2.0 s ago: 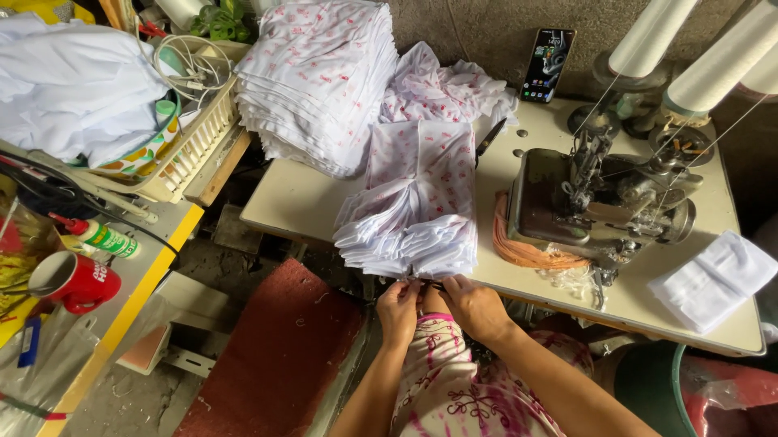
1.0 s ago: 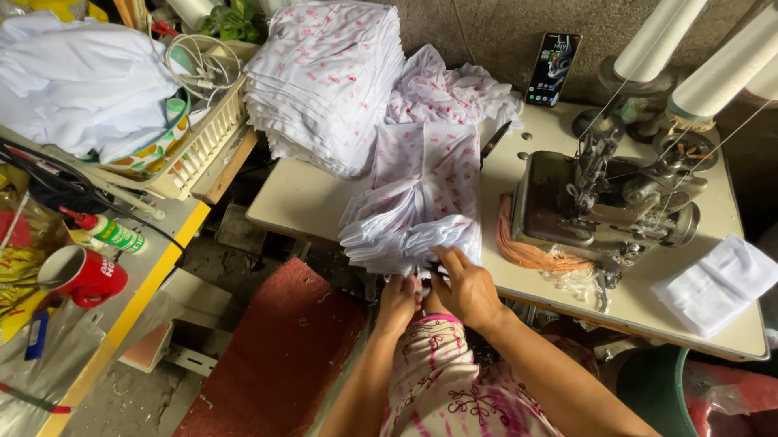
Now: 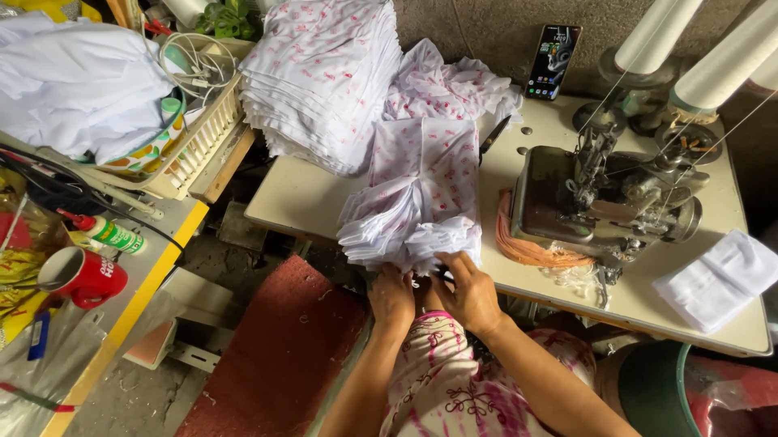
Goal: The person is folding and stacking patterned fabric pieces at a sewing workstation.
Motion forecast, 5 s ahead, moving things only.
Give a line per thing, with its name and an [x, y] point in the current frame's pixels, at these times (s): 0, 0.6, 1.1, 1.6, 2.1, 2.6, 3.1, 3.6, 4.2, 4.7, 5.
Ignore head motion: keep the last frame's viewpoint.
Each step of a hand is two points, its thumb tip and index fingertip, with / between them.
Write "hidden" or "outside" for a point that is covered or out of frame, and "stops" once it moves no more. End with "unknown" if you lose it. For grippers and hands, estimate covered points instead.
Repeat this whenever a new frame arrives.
small black thread snips: [442, 272] [411, 271] [397, 267] [394, 268] [393, 266] [486, 355] [514, 360] [510, 359] [501, 359] [489, 351] [425, 290]
left hand: [412, 274]/[396, 275] [387, 266]/[386, 276] [385, 272]/[386, 284] [385, 271]/[384, 283] [386, 275]/[387, 286] [479, 319]/[476, 335] [583, 286]/[593, 273] [447, 305]/[422, 294] [383, 295]/[369, 286] [395, 279]/[406, 282] [383, 261]/[386, 273]
right hand: [433, 278]/[436, 259] [404, 278]/[409, 264] [398, 272]/[400, 264] [397, 276]/[402, 272] [399, 272]/[404, 269] [485, 365]/[490, 360] [507, 368]/[518, 368] [499, 364]/[510, 358] [495, 365]/[505, 362] [482, 358]/[487, 350] [417, 300]/[422, 284]

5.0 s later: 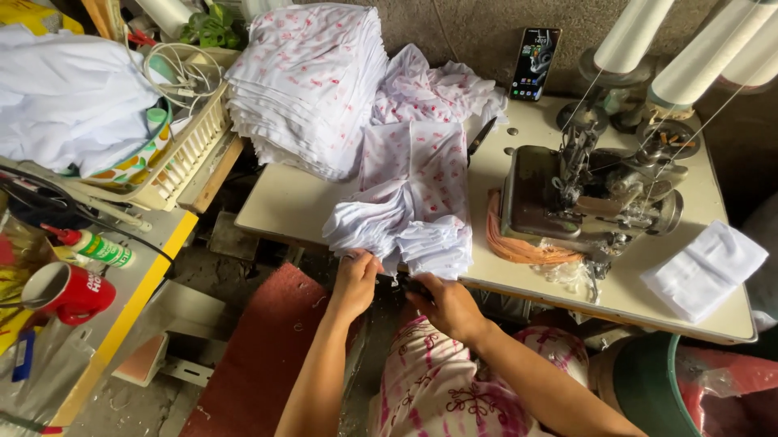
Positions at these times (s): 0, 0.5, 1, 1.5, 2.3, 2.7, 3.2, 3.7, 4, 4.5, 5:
small black thread snips: [417, 288] [382, 262] [382, 264] [477, 360] [496, 363] [458, 323] [381, 257] [387, 239] [392, 253] [396, 250] [397, 260]
left hand: [374, 261]/[378, 273] [371, 261]/[373, 274] [370, 265]/[369, 280] [537, 290]/[532, 298] [407, 288]/[363, 291] [378, 280]/[371, 274] [374, 289]/[380, 284] [375, 277]/[382, 273] [395, 290]/[402, 290] [389, 270]/[392, 279] [350, 247]/[353, 264]
right hand: [410, 298]/[414, 282] [385, 269]/[387, 260] [385, 272]/[387, 264] [477, 372]/[477, 361] [490, 374]/[497, 365] [456, 322]/[454, 308] [386, 263]/[381, 253] [381, 250]/[379, 233] [389, 264]/[382, 248] [385, 261]/[386, 245] [386, 268]/[391, 254]

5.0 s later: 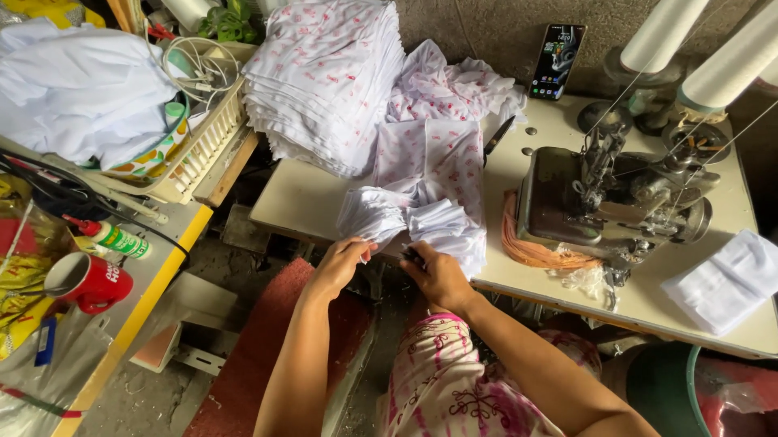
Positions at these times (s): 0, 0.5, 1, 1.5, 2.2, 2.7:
small black thread snips: [413, 257] [376, 247] [377, 246] [379, 250] [414, 307] [491, 364]
left hand: [367, 243]/[369, 260] [367, 251]/[364, 267] [361, 248]/[359, 265] [361, 255]/[358, 271] [363, 258]/[359, 274] [457, 296]/[452, 320]
right hand: [402, 265]/[408, 251] [377, 256]/[385, 253] [374, 253]/[385, 252] [375, 256]/[388, 256] [401, 320]/[411, 311] [485, 372]/[490, 366]

